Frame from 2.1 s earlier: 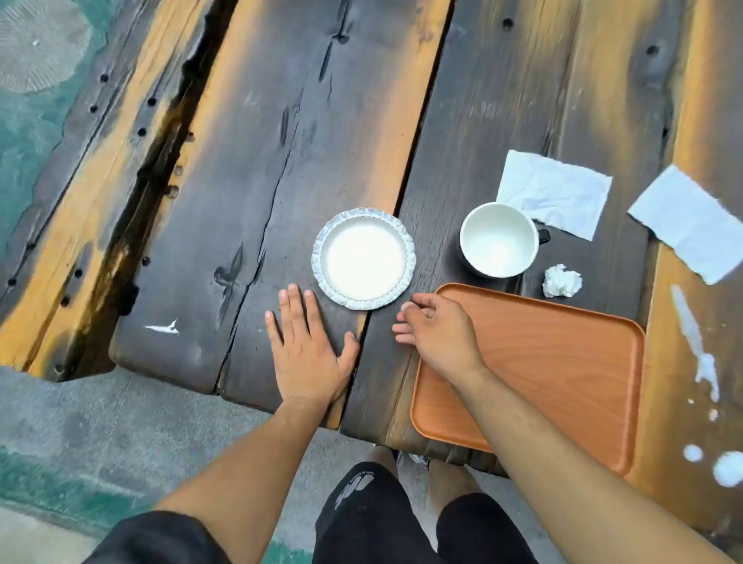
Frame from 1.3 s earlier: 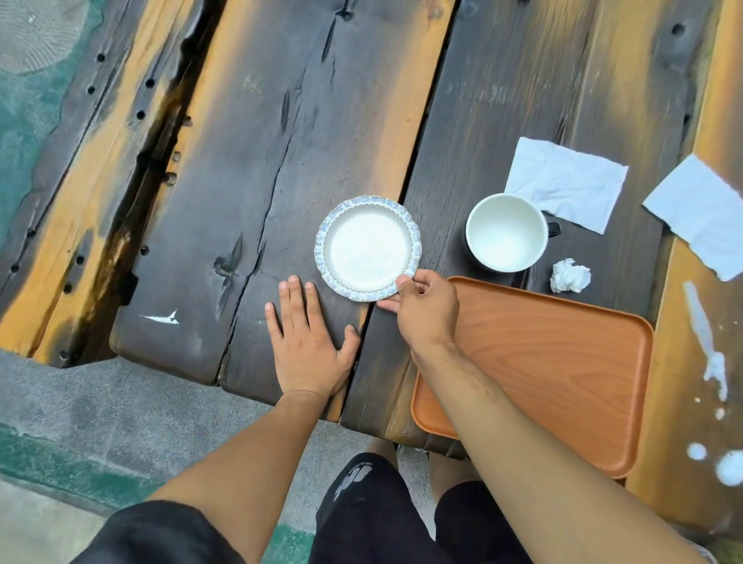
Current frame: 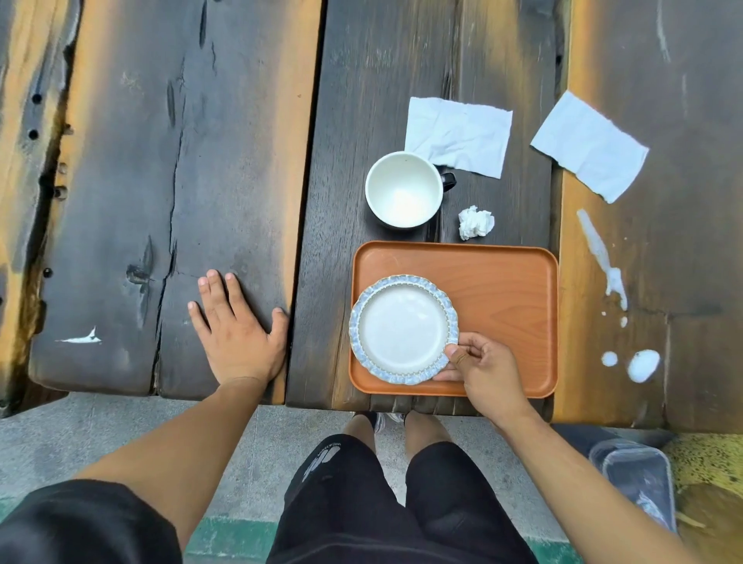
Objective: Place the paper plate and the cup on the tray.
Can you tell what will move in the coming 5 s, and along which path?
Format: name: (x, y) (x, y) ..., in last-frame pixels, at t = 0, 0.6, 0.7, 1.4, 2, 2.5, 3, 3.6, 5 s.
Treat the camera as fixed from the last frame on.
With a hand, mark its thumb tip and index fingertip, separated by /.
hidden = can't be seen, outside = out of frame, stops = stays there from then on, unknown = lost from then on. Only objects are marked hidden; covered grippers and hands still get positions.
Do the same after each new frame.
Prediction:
paper plate with blue patterned rim: (403, 329) (402, 337) (400, 342) (396, 349) stops
cup with white interior and black handle: (404, 191) (404, 191) (404, 191) (404, 191) (404, 191) (409, 189) (458, 251) (462, 277) (455, 281)
left hand: (272, 309)/(221, 279) (272, 308)/(221, 279) (273, 308)/(223, 279) (274, 308)/(235, 279) (340, 223)/(327, 187) (335, 226)/(324, 188) stops
right hand: (448, 349)/(442, 343) (447, 353)/(441, 346) (445, 355)/(440, 349) (455, 338)/(445, 349) (442, 217)/(443, 201) (434, 217)/(419, 208) (494, 264)/(475, 241) (491, 290)/(481, 265) (492, 273)/(486, 262)

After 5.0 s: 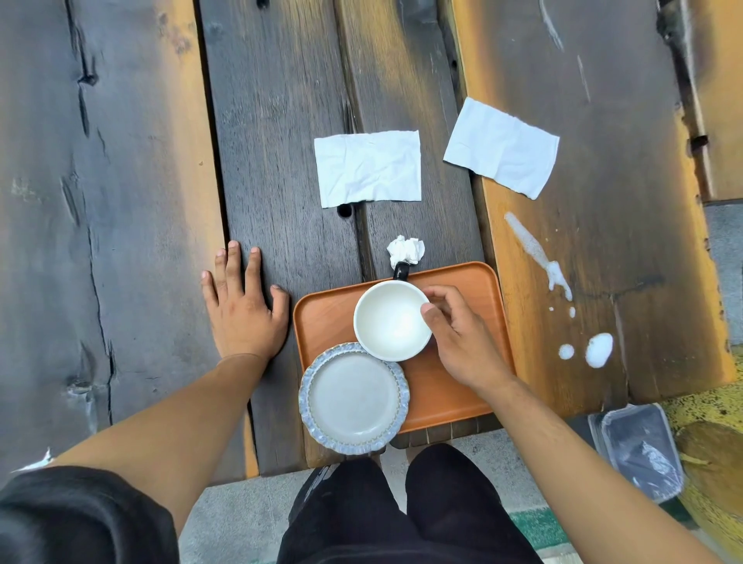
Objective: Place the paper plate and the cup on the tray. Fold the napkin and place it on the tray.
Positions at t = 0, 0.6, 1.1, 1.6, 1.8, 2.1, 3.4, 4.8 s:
crumpled white tissue ball: (405, 250) (405, 250) (405, 250) (405, 250) (405, 252) (429, 246) (459, 292) (459, 292)
white paper napkin: (368, 167) (368, 167) (368, 167) (368, 167) (368, 167) (368, 167) (368, 167) (364, 186)
left hand: (267, 288)/(247, 251) (267, 289)/(246, 253) (267, 288)/(247, 252) (268, 287)/(247, 252) (268, 287)/(247, 252) (266, 288)/(245, 252) (271, 253)/(249, 225) (273, 238)/(250, 208)
right hand: (427, 305)/(420, 293) (412, 334)/(426, 314) (415, 336)/(423, 326) (414, 257)/(408, 231) (399, 264)/(394, 236) (426, 250)/(430, 234) (490, 255)/(486, 251) (379, 166)/(379, 150)

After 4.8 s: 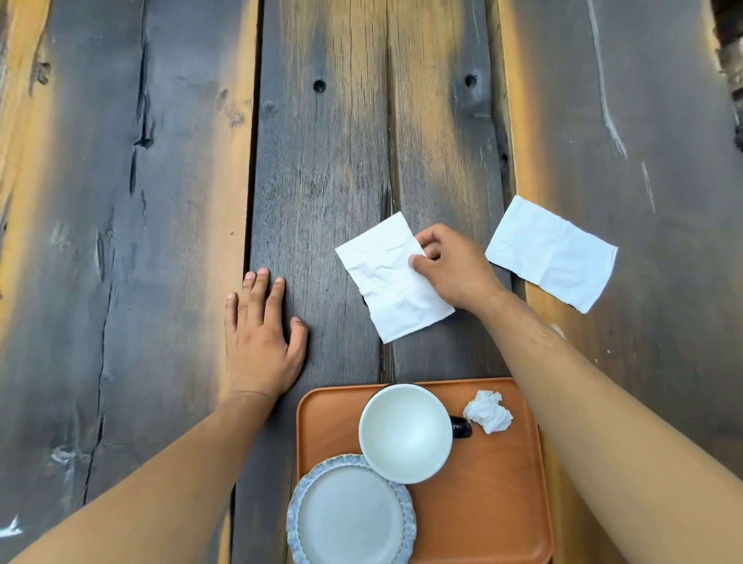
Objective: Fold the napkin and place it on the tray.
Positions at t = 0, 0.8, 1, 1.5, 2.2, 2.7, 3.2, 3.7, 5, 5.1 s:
white paper napkin: (394, 277) (385, 288) (394, 290) (403, 288) (392, 303) (385, 315) (389, 317) (398, 330) (407, 359) (411, 366)
left hand: (290, 318)/(273, 282) (292, 319)/(275, 284) (292, 319)/(276, 284) (292, 318)/(276, 284) (346, 307)/(346, 278) (350, 318)/(350, 299) (349, 315)/(358, 307) (351, 313)/(359, 302) (387, 317)/(383, 339) (394, 326)/(388, 345)
right hand: (413, 259)/(415, 241) (411, 302)/(394, 269) (417, 307)/(399, 272) (416, 294)/(405, 266) (406, 304)/(396, 276) (403, 319)/(400, 293) (419, 320)/(423, 315) (400, 331)/(408, 305) (453, 329)/(447, 354) (453, 338)/(445, 359)

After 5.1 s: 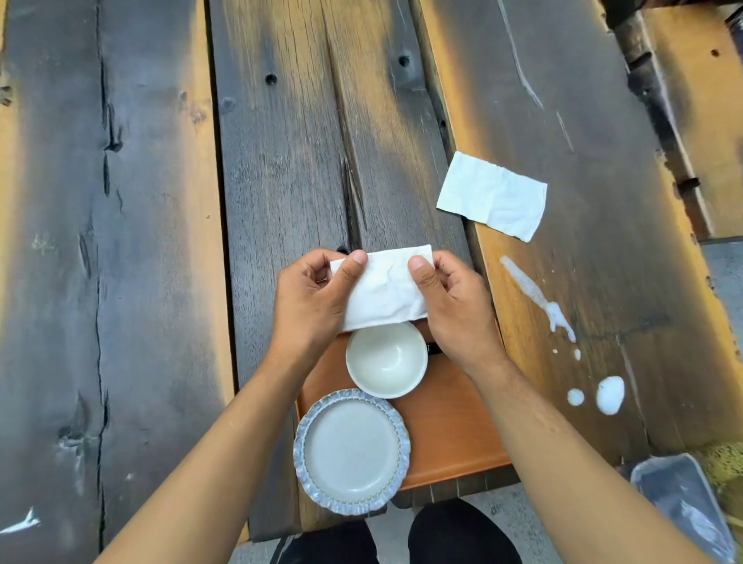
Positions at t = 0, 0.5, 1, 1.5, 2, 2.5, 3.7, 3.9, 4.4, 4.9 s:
white paper napkin: (382, 287) (469, 417) (456, 426) (446, 427) stops
white paper napkin: (492, 195) (492, 195) (492, 195) (492, 195) (492, 195) (489, 189) (460, 199) (471, 236) (494, 364) (507, 382)
left hand: (362, 254)/(360, 269) (292, 281)/(269, 254) (290, 280)/(268, 246) stops
right hand: (413, 256)/(412, 282) (491, 394)/(477, 397) (497, 400)/(498, 396) (462, 412)/(460, 403) (522, 233)/(515, 231) (490, 199)/(490, 217) (498, 189)/(493, 171) (490, 210)/(488, 195) (502, 348)/(503, 339) (517, 365)/(519, 358)

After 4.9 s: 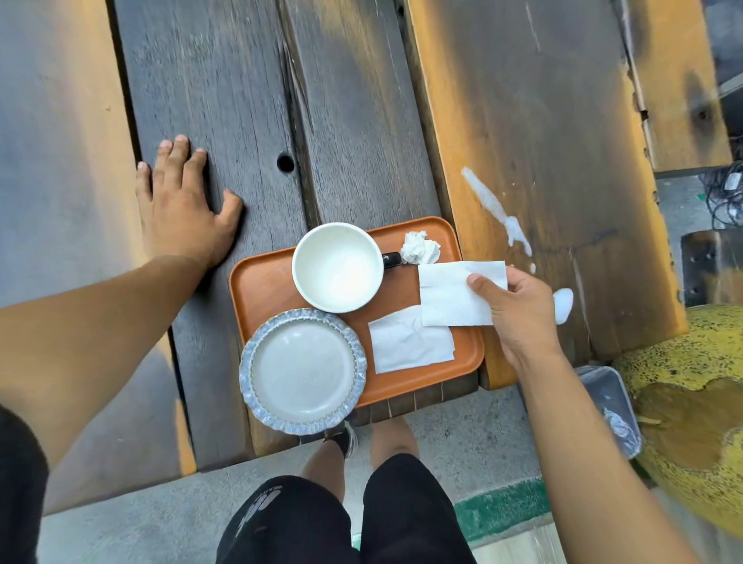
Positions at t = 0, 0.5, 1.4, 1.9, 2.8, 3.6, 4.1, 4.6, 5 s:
white paper napkin: (410, 342) (410, 342) (410, 342) (410, 342) (411, 336) (413, 317) (428, 286) (452, 346) (437, 355)
white paper napkin: (462, 293) (433, 330) (414, 342) (416, 342) (414, 354) (420, 340) (421, 328) (416, 326) (416, 326)
right hand: (473, 275)/(474, 267) (447, 308)/(444, 301) (450, 323)/(446, 320) (462, 324)/(460, 314) (427, 328)/(426, 315) (440, 306)/(437, 309) (463, 280)/(455, 277) (468, 318)/(469, 334) (431, 321)/(451, 334)

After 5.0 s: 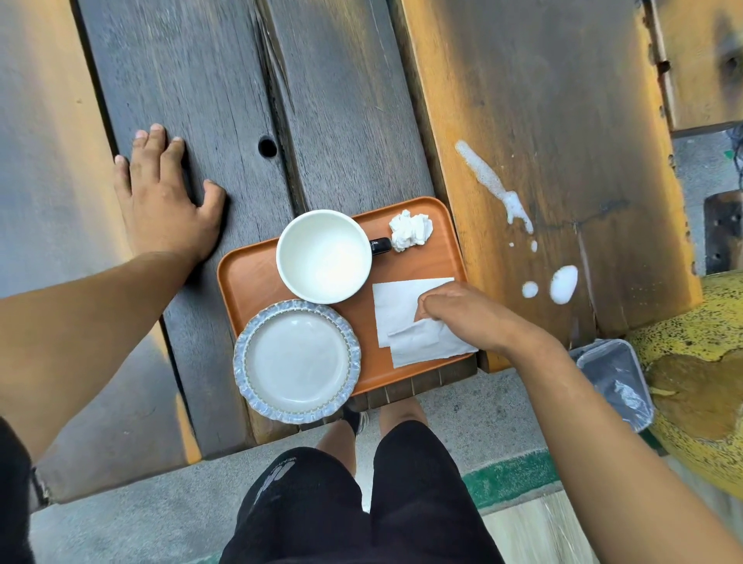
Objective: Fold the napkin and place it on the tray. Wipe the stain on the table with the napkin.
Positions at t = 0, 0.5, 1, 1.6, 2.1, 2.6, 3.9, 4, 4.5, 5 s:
white paper napkin: (431, 342) (439, 337) (542, 214) (503, 87) (494, 96) (455, 110) (500, 197) (531, 167) (529, 175) (510, 195)
left hand: (204, 182)/(171, 143) (205, 184)/(171, 144) (207, 185)/(172, 146) (259, 97)/(220, 56) stops
right hand: (423, 307)/(445, 319) (430, 299)/(445, 316) (585, 200)/(563, 203) (507, 111)/(498, 122) (488, 105)/(491, 92) (453, 118)/(441, 121) (507, 199)/(495, 202) (535, 173)/(523, 172) (537, 185)/(521, 177) (511, 205)/(497, 203)

